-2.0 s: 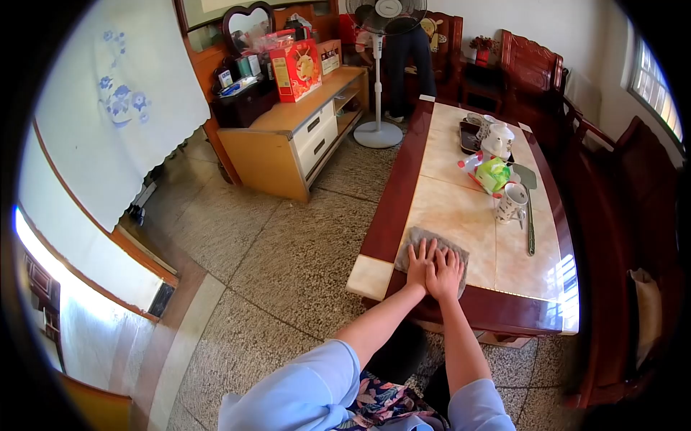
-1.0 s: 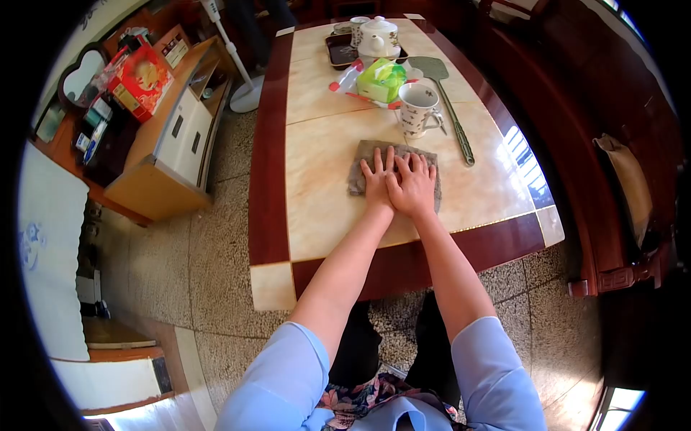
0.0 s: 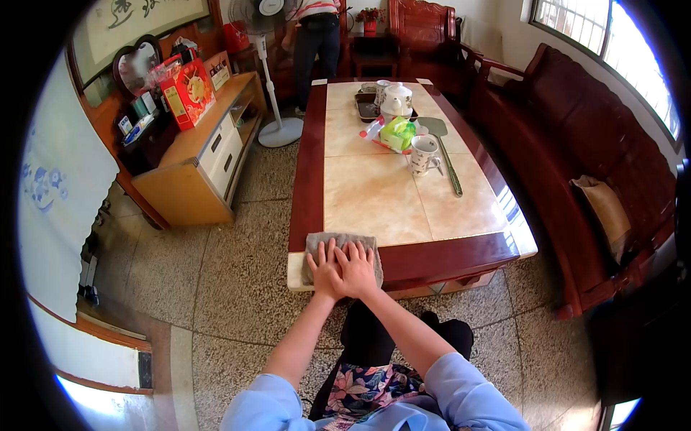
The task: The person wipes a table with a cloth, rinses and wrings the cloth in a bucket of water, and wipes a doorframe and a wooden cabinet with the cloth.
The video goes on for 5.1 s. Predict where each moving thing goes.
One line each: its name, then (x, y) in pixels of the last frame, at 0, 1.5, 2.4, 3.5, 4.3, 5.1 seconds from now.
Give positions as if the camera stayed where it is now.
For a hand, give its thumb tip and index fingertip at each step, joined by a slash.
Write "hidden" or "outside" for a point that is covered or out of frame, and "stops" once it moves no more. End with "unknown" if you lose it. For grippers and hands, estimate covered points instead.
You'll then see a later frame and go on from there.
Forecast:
grey cloth: (341, 252) (320, 170) (357, 256) (513, 224) (443, 240) (433, 193)
left hand: (350, 264)/(345, 242) (317, 184)/(314, 161) (358, 267)/(346, 243) (509, 240)/(519, 217) (438, 260)/(443, 234) (434, 204)/(434, 185)
right hand: (331, 269)/(338, 245) (310, 176)/(318, 162) (356, 270)/(358, 250) (519, 229)/(522, 221) (438, 249)/(451, 235) (435, 196)/(441, 187)

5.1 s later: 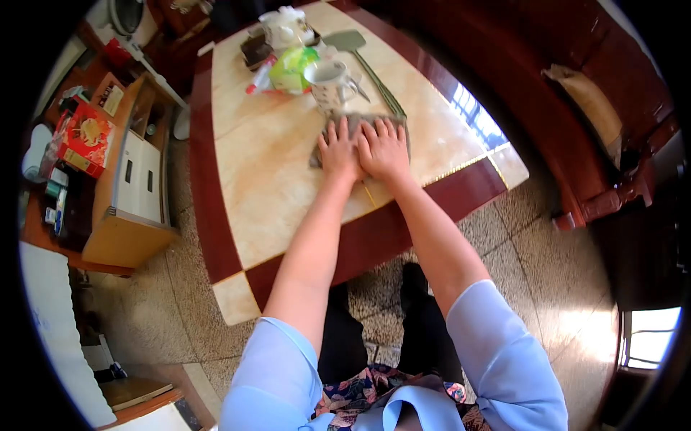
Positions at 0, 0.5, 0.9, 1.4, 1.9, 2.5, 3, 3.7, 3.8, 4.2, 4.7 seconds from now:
grey cloth: (358, 135) (346, 201) (324, 253) (297, 211) (284, 166) (301, 225) (314, 249) (341, 172) (343, 158) (342, 148) (334, 214)
left hand: (366, 149)/(358, 122) (357, 223)/(344, 187) (336, 272)/(321, 241) (313, 228)/(295, 195) (303, 181)/(287, 152) (316, 235)/(297, 209) (328, 268)/(311, 233) (343, 188)/(341, 157) (343, 171)/(342, 144) (346, 160)/(341, 135) (339, 228)/(332, 200)
right hand: (361, 140)/(368, 123) (348, 218)/(354, 189) (326, 279)/(331, 245) (301, 221)/(305, 195) (294, 166)/(299, 151) (309, 232)/(310, 207) (323, 266)/(324, 235) (351, 179)/(355, 155) (351, 165)/(355, 145) (349, 155)/(354, 137) (340, 231)/(347, 202)

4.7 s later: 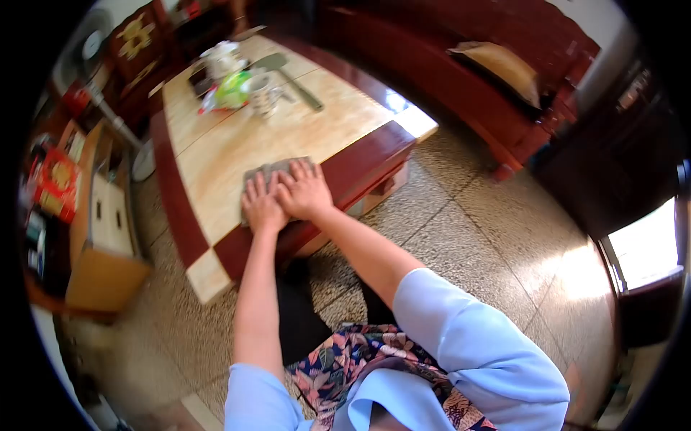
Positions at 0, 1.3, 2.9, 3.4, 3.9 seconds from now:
grey cloth: (275, 181) (236, 149) (272, 217) (262, 179) hidden
left hand: (282, 193)/(273, 173) (234, 146)/(227, 136) (273, 220)/(262, 202) (256, 169)/(247, 156) unknown
right hand: (281, 188)/(284, 170) (238, 144)/(236, 133) (279, 220)/(274, 197) (261, 169)/(258, 152) unknown

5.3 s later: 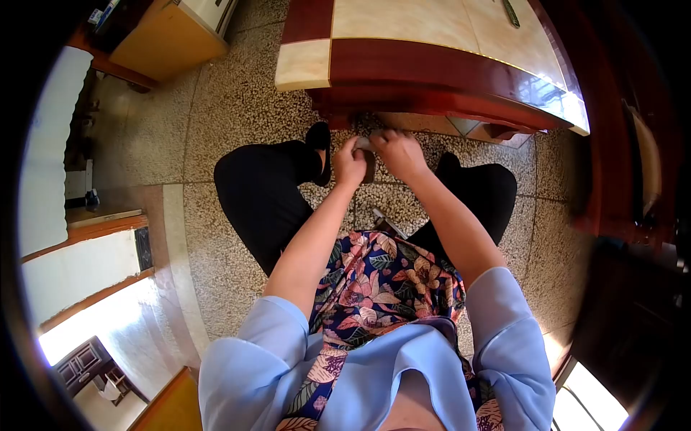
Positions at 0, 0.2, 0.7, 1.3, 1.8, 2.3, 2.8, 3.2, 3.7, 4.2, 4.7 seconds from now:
grey cloth: (366, 154) (324, 116) (343, 109) (430, 113) (481, 120) (490, 122) (533, 133) (538, 133) (545, 135) (489, 130) (522, 137)
left hand: (357, 146)/(356, 131) (314, 124)/(309, 116) (337, 113)/(329, 107) (426, 119)/(419, 112) (470, 118)/(474, 116) (549, 113)/(562, 107) (551, 111)/(561, 99) (548, 119)/(564, 100) (547, 116)/(564, 97) (547, 118)/(562, 98) (546, 118)/(566, 102)
right hand: (384, 146)/(378, 138) (379, 150)/(378, 144) (383, 140)/(387, 132) (438, 124)/(436, 125) (478, 118)/(479, 120) (483, 123)/(495, 123) (529, 130)/(536, 131) (550, 127)/(552, 121) (537, 133)/(545, 136) (493, 141)/(494, 139) (519, 136)/(522, 136)

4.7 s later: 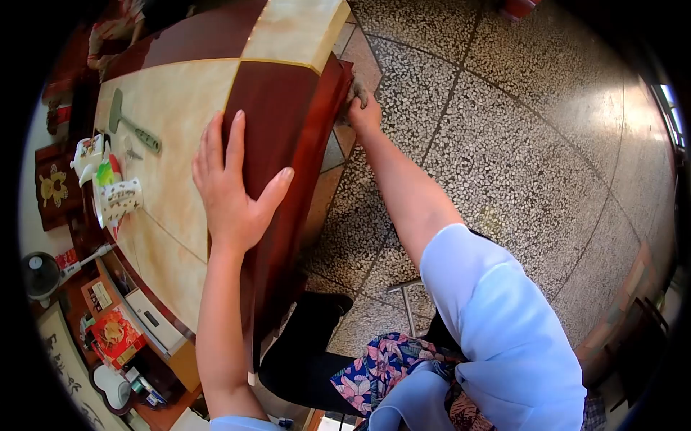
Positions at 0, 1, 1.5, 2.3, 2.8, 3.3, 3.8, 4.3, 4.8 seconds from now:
grey cloth: (356, 91) (351, 113) (349, 123) (363, 98) (371, 85) hidden hidden hidden (323, 308)
left hand: (282, 171)/(242, 114) (284, 175)/(247, 109) (283, 174)/(245, 113) (277, 174)/(242, 110) (275, 173)/(242, 111) (276, 175)/(241, 110) (278, 172)/(239, 114) (322, 280)/(288, 262) (322, 316)/(320, 305)
right hand: (354, 99)/(357, 86) (338, 112)/(332, 105) (356, 115)/(349, 108) (331, 75)/(333, 82) (367, 99)/(364, 104) (352, 114)/(351, 119) (323, 160)/(328, 161) (350, 228)/(360, 219) (314, 307)/(316, 300)

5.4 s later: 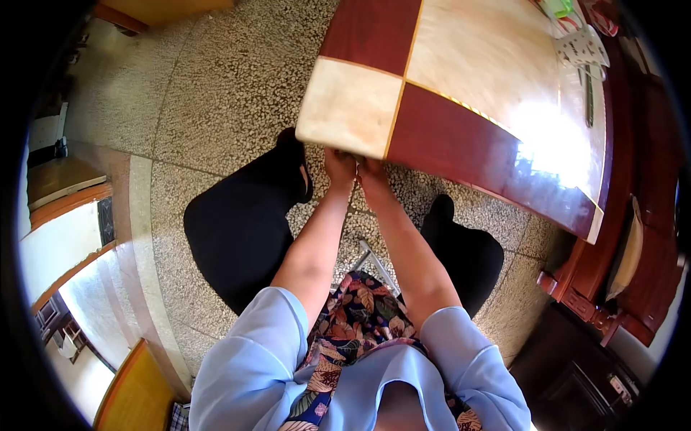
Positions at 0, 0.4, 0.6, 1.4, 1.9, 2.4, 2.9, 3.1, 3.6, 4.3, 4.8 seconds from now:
grey cloth: (358, 162) (339, 136) (328, 121) (355, 146) (371, 162) (368, 163) (366, 164) (346, 161) (343, 57) (295, 141) (558, 137)
left hand: (348, 149)/(341, 142) (331, 161)/(330, 157) (322, 125)/(325, 117) (338, 144)/(336, 141) (364, 153)/(357, 142) (351, 159)/(353, 159) (353, 160)/(351, 154) (344, 161)/(337, 155) (343, 71)/(344, 71) (273, 121)/(282, 111) (539, 146)/(520, 90)
right hand: (356, 162)/(359, 147) (390, 162)/(383, 155) (399, 152)/(385, 148) (384, 171)/(377, 167) (387, 154)/(377, 145) (397, 128)/(389, 120) (373, 159)/(367, 153) (357, 166)/(355, 155) (381, 178)/(376, 179) (372, 232)/(359, 215) (512, 210)/(566, 172)

